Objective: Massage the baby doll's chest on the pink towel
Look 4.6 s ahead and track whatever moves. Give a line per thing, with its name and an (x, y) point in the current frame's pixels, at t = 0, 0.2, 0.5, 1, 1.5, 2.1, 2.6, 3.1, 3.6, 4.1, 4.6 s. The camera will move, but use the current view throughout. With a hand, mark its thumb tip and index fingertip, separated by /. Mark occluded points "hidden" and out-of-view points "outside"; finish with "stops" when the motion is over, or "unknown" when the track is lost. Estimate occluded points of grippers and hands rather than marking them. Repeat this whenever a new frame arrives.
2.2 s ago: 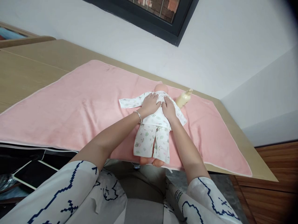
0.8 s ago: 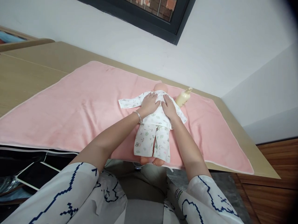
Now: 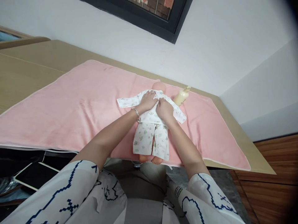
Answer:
right hand: (159, 103)/(157, 102) (161, 100)/(158, 98) (161, 100)/(160, 95) (161, 99)/(159, 95) (160, 102)/(159, 100) (161, 99)/(161, 93) (160, 99)/(162, 92) (160, 99)/(160, 92) (159, 100)/(157, 95) stops

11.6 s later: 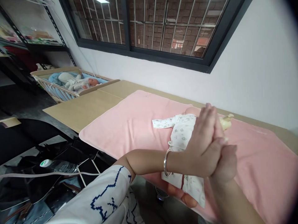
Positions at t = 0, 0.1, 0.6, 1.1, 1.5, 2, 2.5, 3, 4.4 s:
left hand: (227, 137)/(215, 106) (237, 151)/(229, 116) (185, 94)/(192, 85) (243, 146)/(235, 114) (201, 106)/(204, 96) (189, 117)/(190, 113) (188, 120)/(190, 117) (187, 120)/(190, 117) (185, 119)/(189, 118)
right hand: (240, 142)/(218, 111) (250, 138)/(226, 109) (184, 146)/(183, 118) (248, 132)/(231, 108) (201, 121)/(193, 107) (191, 118)/(188, 116) (185, 140)/(187, 122) (190, 140)/(185, 121) (194, 138)/(182, 121)

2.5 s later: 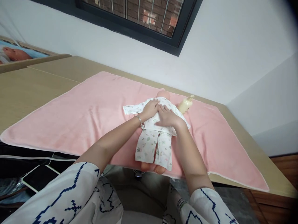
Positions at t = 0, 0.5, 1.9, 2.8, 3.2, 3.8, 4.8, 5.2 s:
right hand: (156, 123)/(158, 106) (160, 122)/(155, 105) (164, 120)/(153, 106) (163, 108)/(161, 105) (163, 108)/(163, 104) stops

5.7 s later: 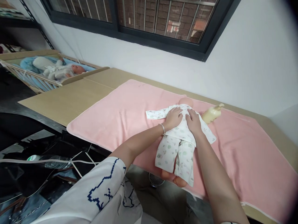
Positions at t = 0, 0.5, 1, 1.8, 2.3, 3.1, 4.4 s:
right hand: (187, 115)/(187, 110) (187, 114)/(187, 110) (187, 114)/(187, 110) (187, 114)/(188, 109) (187, 114)/(188, 115) (187, 115)/(187, 115) (189, 113)/(192, 105)

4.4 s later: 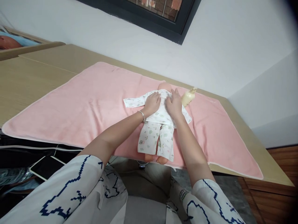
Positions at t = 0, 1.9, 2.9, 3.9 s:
left hand: (160, 97)/(162, 95) (174, 87)/(183, 92) (186, 94)/(191, 76) (183, 92)/(186, 76)
right hand: (167, 98)/(169, 90) (186, 96)/(185, 85) (185, 99)/(186, 73) (191, 81)/(180, 64)

